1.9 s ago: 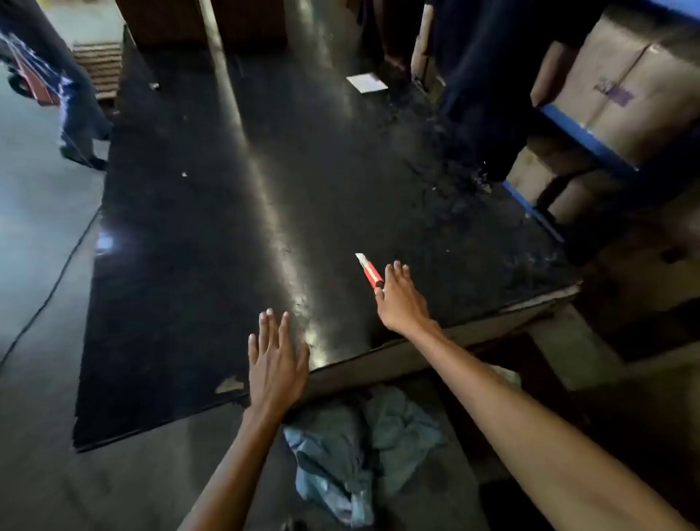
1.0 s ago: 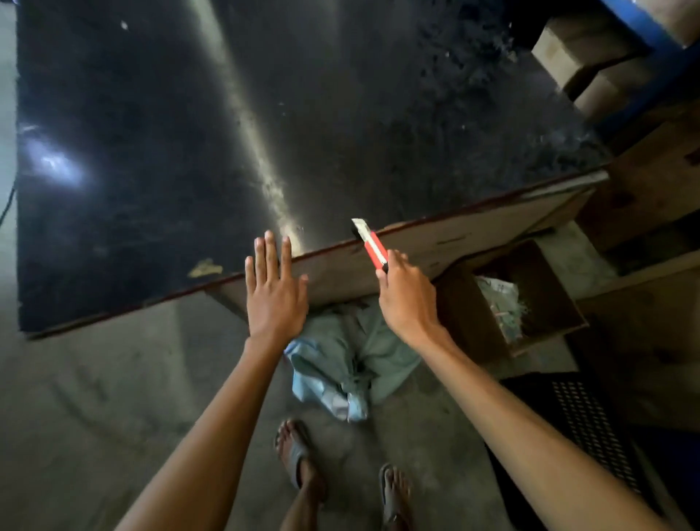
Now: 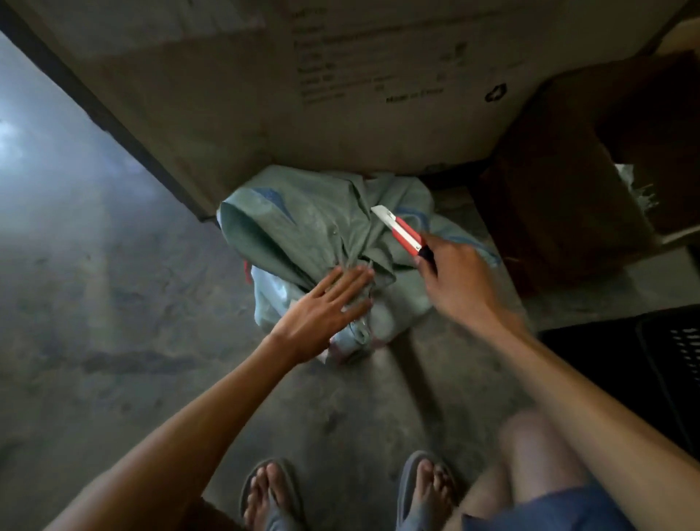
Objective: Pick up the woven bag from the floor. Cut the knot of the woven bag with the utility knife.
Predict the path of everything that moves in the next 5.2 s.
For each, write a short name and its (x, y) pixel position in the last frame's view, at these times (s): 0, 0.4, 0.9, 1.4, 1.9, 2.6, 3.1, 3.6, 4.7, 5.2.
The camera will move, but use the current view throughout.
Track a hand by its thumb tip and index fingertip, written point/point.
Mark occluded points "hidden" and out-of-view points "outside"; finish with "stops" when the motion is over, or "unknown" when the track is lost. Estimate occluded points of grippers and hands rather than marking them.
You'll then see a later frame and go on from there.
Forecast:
red utility knife: (406, 235) (428, 191) (438, 211) (433, 200) (438, 201) (460, 192) (462, 194) (461, 206) (449, 250) (471, 226)
green woven bag: (339, 252) (351, 286) (355, 306) (349, 289) (356, 284) (374, 281) (373, 284) (360, 296) (357, 317) (358, 300)
left hand: (330, 339)/(370, 296) (372, 272)/(373, 236) (362, 195)/(356, 192) (348, 223)/(351, 198) (341, 188)/(374, 206) (387, 210)/(383, 225) (367, 194)/(399, 210) (373, 229)/(369, 189) (358, 209)/(394, 245) (383, 241)/(354, 173)
right hand: (415, 254)/(415, 239) (433, 211)/(435, 202) (422, 225)/(440, 201) (395, 225)/(430, 195) (401, 225)/(433, 207) (424, 217)/(450, 196) (432, 214)/(454, 198) (428, 222)/(461, 206) (383, 282)/(447, 243) (415, 251)/(459, 223)

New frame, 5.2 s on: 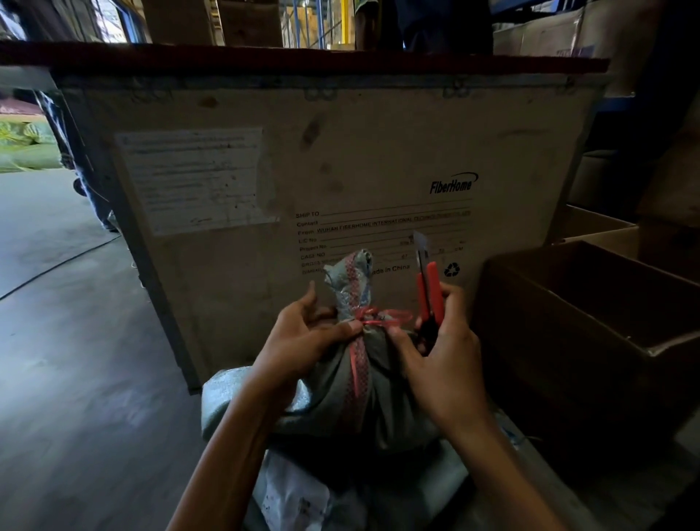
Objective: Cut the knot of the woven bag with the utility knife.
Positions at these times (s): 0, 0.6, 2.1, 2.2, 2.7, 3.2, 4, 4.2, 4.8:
red utility knife: (429, 289) (432, 302) (433, 302) (429, 302) (429, 294) (380, 308) stops
green woven bag: (345, 422) (353, 431) (353, 427) (351, 429) (352, 425) (327, 394) (330, 392) (330, 394) (340, 393)
left hand: (361, 327)/(335, 283) (389, 341)/(351, 273) (347, 309)/(353, 333) (376, 311)/(359, 338) (364, 317)/(372, 332) (311, 267)/(310, 261) (315, 263)/(302, 251) (310, 263)/(304, 252) (314, 261)/(317, 262)
right hand: (387, 321)/(418, 289) (390, 328)/(419, 298) (397, 320)/(421, 298) (394, 322)/(416, 299) (395, 315)/(415, 295) (393, 333)/(388, 279) (391, 342)/(383, 278) stops

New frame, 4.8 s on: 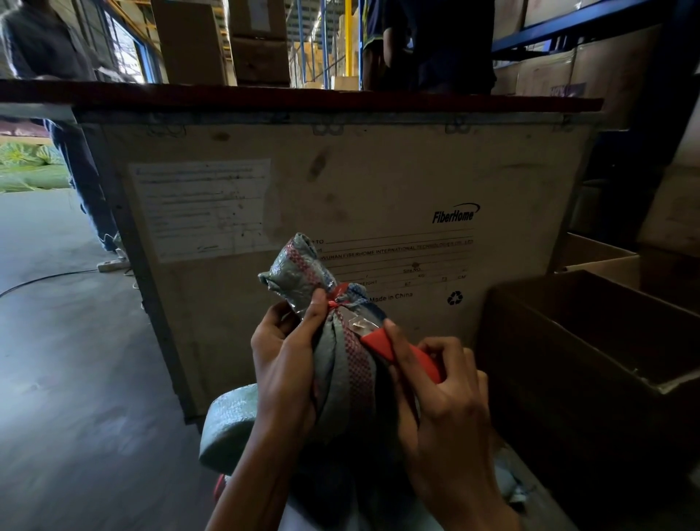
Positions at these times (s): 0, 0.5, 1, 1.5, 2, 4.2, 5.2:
red utility knife: (385, 346) (395, 342) (392, 344) (394, 343) (399, 344) (397, 322) (423, 315)
green woven bag: (345, 432) (352, 430) (354, 434) (356, 428) (359, 431) (358, 426) (347, 460)
left hand: (320, 294)/(323, 294) (329, 293)/(316, 292) (325, 297)/(317, 302) (326, 297)/(319, 302) (328, 299)/(322, 301) (331, 304)/(341, 320) (327, 322)/(354, 325)
right hand: (392, 377)/(394, 315) (400, 376)/(405, 308) (396, 376)/(396, 315) (394, 372)/(397, 315) (399, 371)/(404, 312) (402, 336)/(406, 294) (430, 324)/(422, 301)

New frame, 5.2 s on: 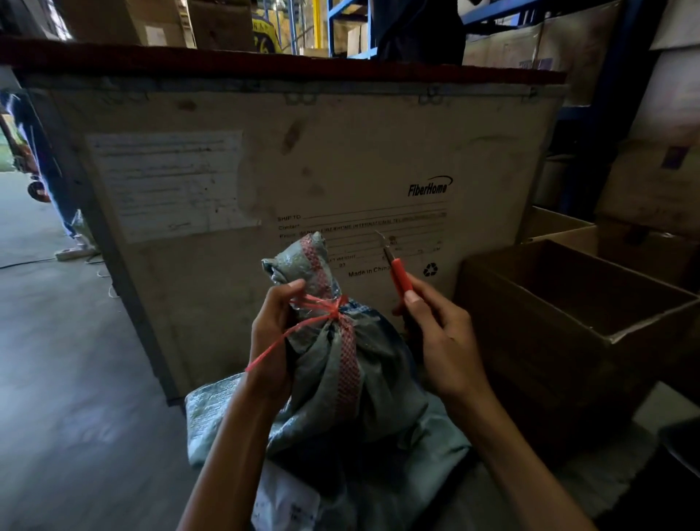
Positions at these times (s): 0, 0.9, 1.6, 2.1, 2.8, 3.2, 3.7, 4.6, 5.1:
red utility knife: (401, 279) (430, 301) (446, 296) (444, 298) (423, 286) (402, 292) (376, 305) (378, 303) (360, 322)
green woven bag: (334, 416) (345, 407) (346, 408) (353, 413) (337, 412) (326, 415) (327, 410) (334, 408) (329, 417)
left hand: (309, 289)/(336, 292) (343, 286)/(343, 276) (316, 277)/(340, 297) (330, 288)/(346, 298) (311, 287)/(336, 298) (290, 288)/(318, 281) (293, 280)/(315, 285) (308, 276)/(325, 266) (288, 276)/(309, 270)
right hand: (408, 288)/(400, 266) (381, 314)/(379, 310) (396, 304)/(396, 304) (403, 308)/(416, 300) (435, 287)/(411, 308) (414, 296)/(394, 296) (385, 315)/(374, 279) (385, 315)/(379, 275) (368, 335)/(359, 288)

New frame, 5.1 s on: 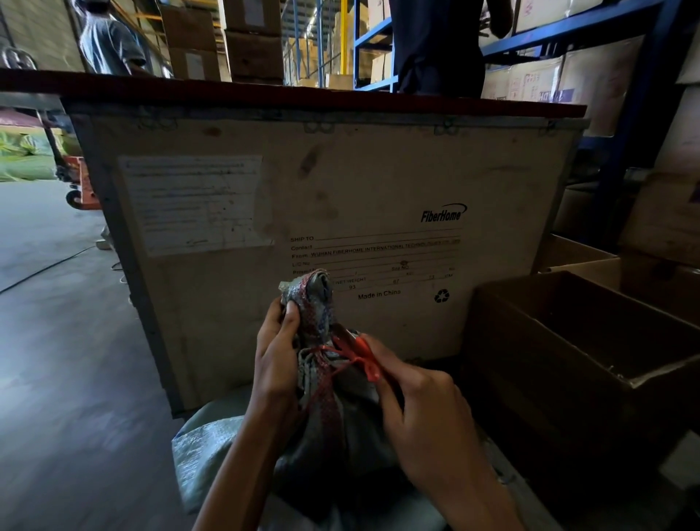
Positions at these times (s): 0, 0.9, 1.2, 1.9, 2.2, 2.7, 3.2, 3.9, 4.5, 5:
red utility knife: (362, 351) (411, 323) (426, 319) (424, 329) (432, 318) (452, 320) (441, 324) (473, 320) (455, 320) (465, 323)
green woven bag: (326, 447) (338, 451) (344, 455) (344, 445) (351, 447) (343, 459) (337, 454) (346, 455) (354, 443) (361, 447)
left hand: (295, 300)/(316, 294) (338, 314)/(347, 312) (372, 333)/(364, 324) (329, 305)/(345, 313) (379, 357)/(359, 318) (349, 396)/(357, 380) (353, 365)/(349, 306) (329, 316)/(319, 343) (328, 328)/(354, 329) (380, 330)/(377, 308)
right hand: (370, 366)/(363, 317) (381, 341)/(387, 326) (383, 344)/(395, 318) (388, 353)/(397, 331) (402, 342)/(408, 318) (428, 329)/(438, 317) (406, 334)/(413, 336) (428, 318)/(439, 323) (417, 326)/(426, 340) (430, 325)/(429, 327)

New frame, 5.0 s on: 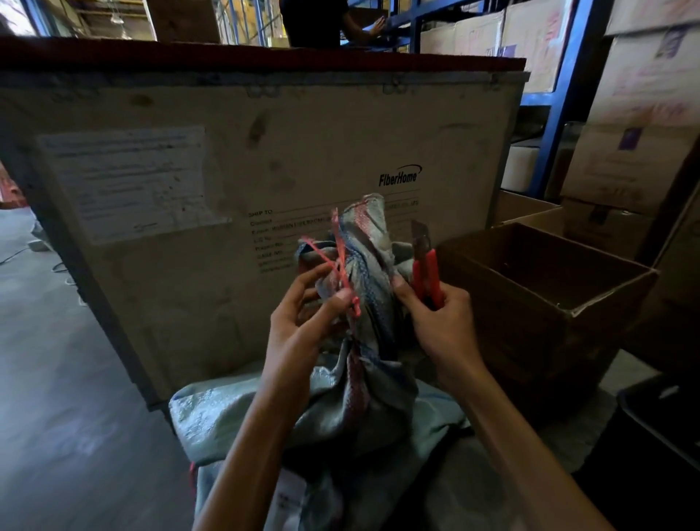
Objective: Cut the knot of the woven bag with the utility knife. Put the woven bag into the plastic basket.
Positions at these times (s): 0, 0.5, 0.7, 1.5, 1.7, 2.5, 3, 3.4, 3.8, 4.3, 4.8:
red utility knife: (425, 274) (427, 274) (415, 271) (449, 280) (446, 288) (390, 299) (425, 286) (438, 309) (465, 503) outside outside
green woven bag: (339, 400) (340, 388) (334, 393) (325, 399) (327, 408) (320, 387) (318, 392) (318, 408) (317, 409) (310, 425) (286, 398)
left hand: (345, 289)/(341, 270) (323, 271)/(337, 290) (316, 294)/(327, 305) (256, 297)/(264, 286) (311, 330)/(316, 337) (325, 303)/(314, 299) (285, 306)/(263, 332) (268, 322)/(263, 335) (266, 318)/(262, 329) (274, 317)/(275, 320) (221, 272)/(217, 271)
right hand: (393, 280)/(392, 283) (382, 296)/(390, 262) (377, 299)/(383, 288) (431, 273)/(431, 265) (425, 273)/(422, 265) (354, 319)/(368, 297) (396, 301)/(408, 293) (437, 302)/(431, 309) (465, 497)/(478, 493) (443, 454)/(459, 425) (337, 260)/(339, 253)

